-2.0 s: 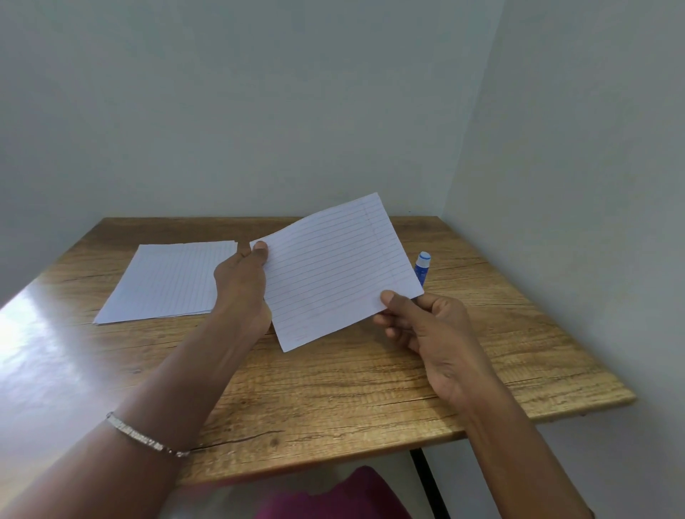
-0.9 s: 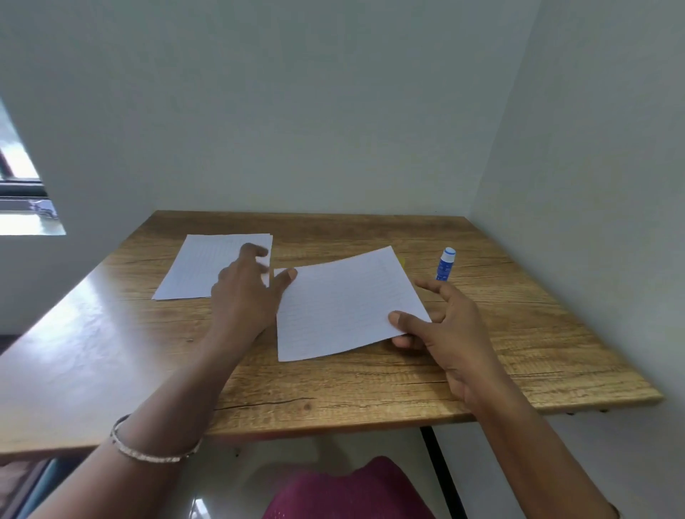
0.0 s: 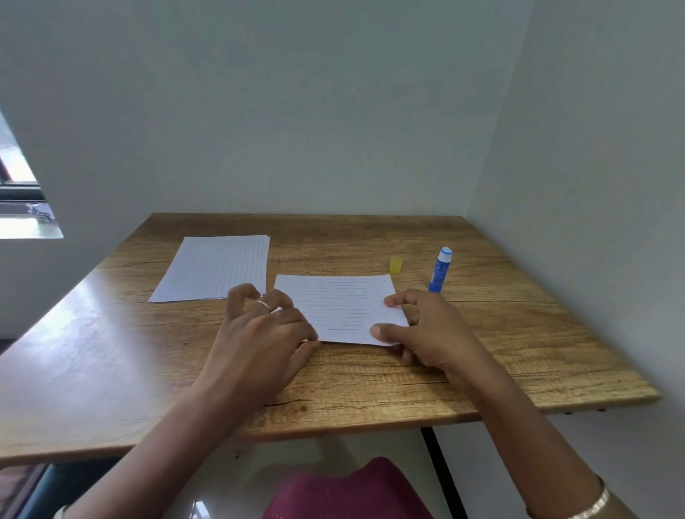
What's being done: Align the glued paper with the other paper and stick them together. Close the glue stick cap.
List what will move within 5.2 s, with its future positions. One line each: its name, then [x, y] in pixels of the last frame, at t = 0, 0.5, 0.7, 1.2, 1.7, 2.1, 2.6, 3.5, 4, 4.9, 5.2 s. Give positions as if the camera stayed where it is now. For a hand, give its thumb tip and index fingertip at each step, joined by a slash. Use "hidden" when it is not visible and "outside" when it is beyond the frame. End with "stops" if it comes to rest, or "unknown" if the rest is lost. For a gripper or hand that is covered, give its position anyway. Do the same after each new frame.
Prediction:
blue glue stick: [440, 271] [440, 271] [440, 271] [443, 267] [427, 243] [427, 240] [429, 235] [422, 238] stops
left hand: [315, 338]/[307, 343] [362, 278]/[347, 288] [394, 260]/[385, 244] [411, 270]/[394, 246] [433, 240]/[427, 245] [435, 224]/[414, 250] [435, 222]/[422, 245] [425, 220]/[413, 250] [421, 224]/[415, 249] [428, 224]/[420, 249] [427, 225]/[416, 253]
right hand: [373, 330]/[386, 304] [433, 285]/[440, 293] [451, 272]/[467, 256] [422, 282]/[430, 264] [433, 258]/[419, 262] [420, 271]/[426, 255] [424, 263]/[437, 250] [427, 261]/[442, 255] [426, 264]/[439, 257] [445, 245]/[427, 255] [436, 251]/[440, 254]

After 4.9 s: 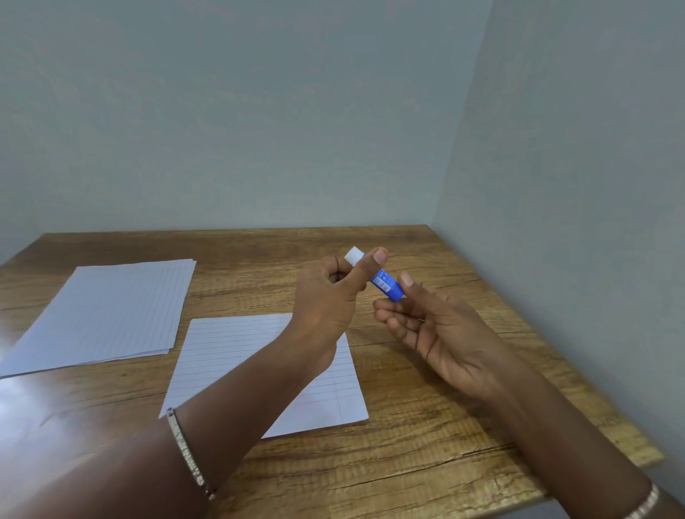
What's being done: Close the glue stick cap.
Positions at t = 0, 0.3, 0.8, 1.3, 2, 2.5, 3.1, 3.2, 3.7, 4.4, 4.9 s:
blue glue stick: [376, 275] [374, 278] [375, 278] [380, 279] [373, 278] [375, 280] [375, 279] [375, 279] [397, 287] [403, 294] [419, 275]
left hand: [381, 251]/[374, 279] [380, 252]/[370, 283] [381, 252]/[378, 282] [387, 254]/[382, 283] [380, 252]/[370, 283] [383, 255]/[378, 282] [383, 252]/[376, 281] [389, 256]/[378, 280] [428, 290]/[387, 285] [429, 294]/[388, 287] [361, 297]/[356, 260]
right hand: [403, 277]/[383, 288] [392, 286]/[398, 288] [393, 284]/[398, 290] [392, 293]/[400, 288] [398, 277]/[393, 291] [398, 280]/[389, 292] [399, 282]/[395, 289] [395, 293]/[400, 291] [390, 302]/[382, 289] [382, 318]/[392, 303] [401, 287]/[403, 273]

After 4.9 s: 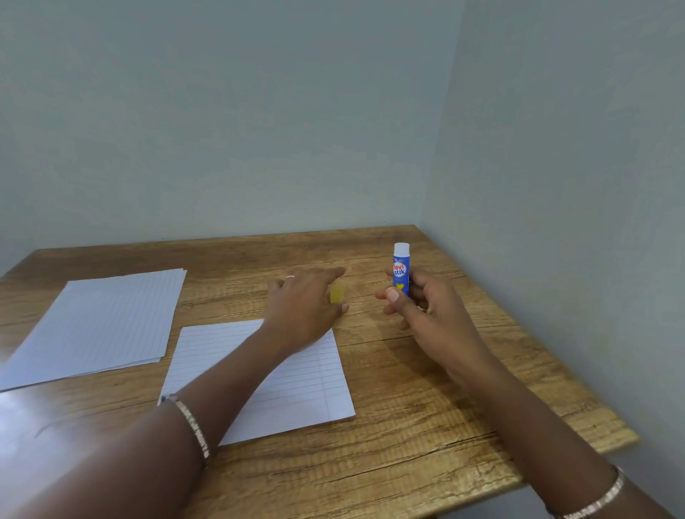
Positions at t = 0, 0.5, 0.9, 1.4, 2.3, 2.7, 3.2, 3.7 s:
blue glue stick: [401, 274] [388, 283] [372, 295] [367, 294] [364, 314] [370, 315] [370, 300] [371, 311]
yellow glue stick cap: [336, 293] [335, 282] [333, 272] [348, 275] [365, 282] [375, 285] [374, 270] [374, 287]
left hand: [348, 298]/[343, 262] [354, 257]/[343, 260] [333, 246]/[339, 260] [344, 253]/[346, 265] [368, 269]/[363, 279] [376, 273]/[370, 286] [369, 261]/[363, 268] [287, 298]/[287, 297]
right hand: [385, 287]/[386, 273] [379, 298]/[387, 281] [371, 314]/[368, 294] [368, 314]/[376, 293] [350, 356]/[360, 264] [354, 353]/[367, 275] [360, 312]/[369, 265] [358, 329]/[372, 305]

